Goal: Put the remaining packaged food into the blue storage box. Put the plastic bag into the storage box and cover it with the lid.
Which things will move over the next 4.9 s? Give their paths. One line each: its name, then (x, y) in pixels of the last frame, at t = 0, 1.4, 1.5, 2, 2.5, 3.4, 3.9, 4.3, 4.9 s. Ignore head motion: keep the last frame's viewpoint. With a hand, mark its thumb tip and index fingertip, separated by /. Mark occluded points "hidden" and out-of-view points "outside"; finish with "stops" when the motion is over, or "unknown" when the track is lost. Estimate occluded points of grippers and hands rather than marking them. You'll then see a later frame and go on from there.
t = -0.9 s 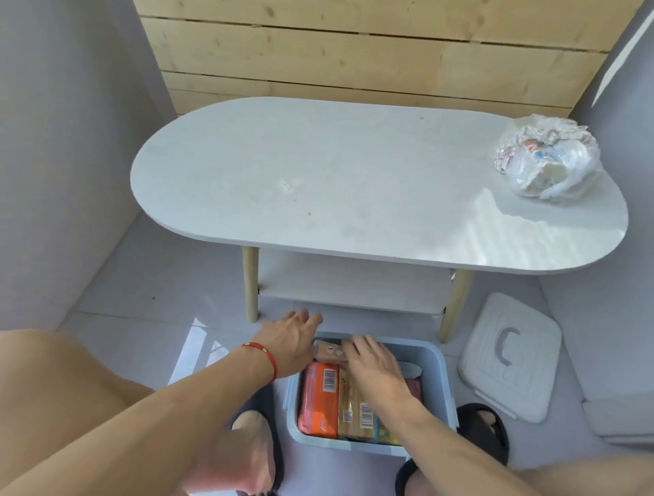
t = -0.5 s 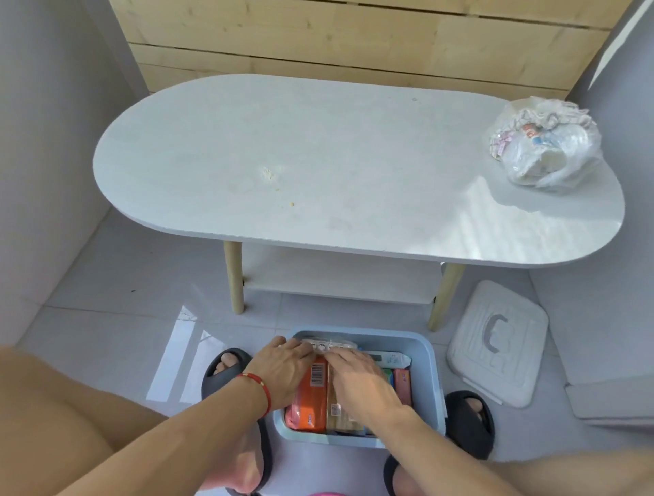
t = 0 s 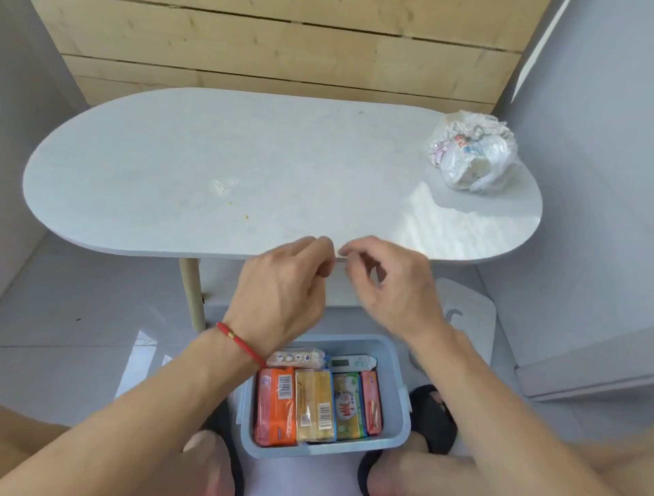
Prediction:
filled white plastic bag: (473, 152) (362, 368) (361, 378) (356, 386) (363, 383) (363, 383) (363, 383) (363, 383) hidden
white box lid with gray handle: (466, 319) (466, 319) (466, 319) (466, 319) (466, 319) (466, 319) (456, 322) (472, 321) (350, 367)
left hand: (304, 277)/(321, 273) (279, 353)/(280, 356) (278, 367)/(276, 361) (268, 374)/(258, 349) (262, 346)/(255, 365) (322, 354)/(325, 323) (351, 357)/(358, 329) (389, 353)/(393, 334) (301, 344)/(291, 330)
right hand: (355, 254)/(344, 256) (349, 392)/(389, 357) (339, 389)/(389, 364) (357, 407)/(364, 364) (432, 357)/(424, 354) (441, 362)/(473, 362) (428, 352)/(475, 367) (473, 335)/(478, 341) (417, 380)/(421, 385)

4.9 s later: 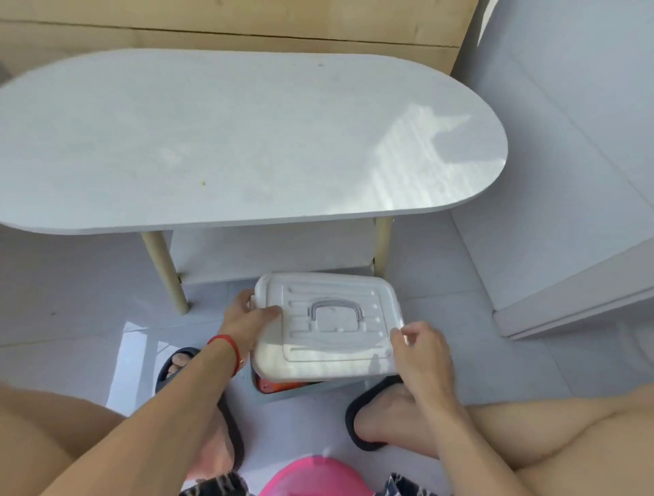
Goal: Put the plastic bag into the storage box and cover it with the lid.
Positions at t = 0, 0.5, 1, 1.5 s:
white box lid with gray handle: (327, 325) (317, 337) stops
left hand: (280, 311)/(270, 299) (251, 334)/(236, 331) (256, 347)/(247, 349) (244, 347)/(233, 327)
right hand: (396, 331)/(400, 335) (383, 310)/(380, 319) (385, 316)/(389, 310) (388, 317)/(393, 304)

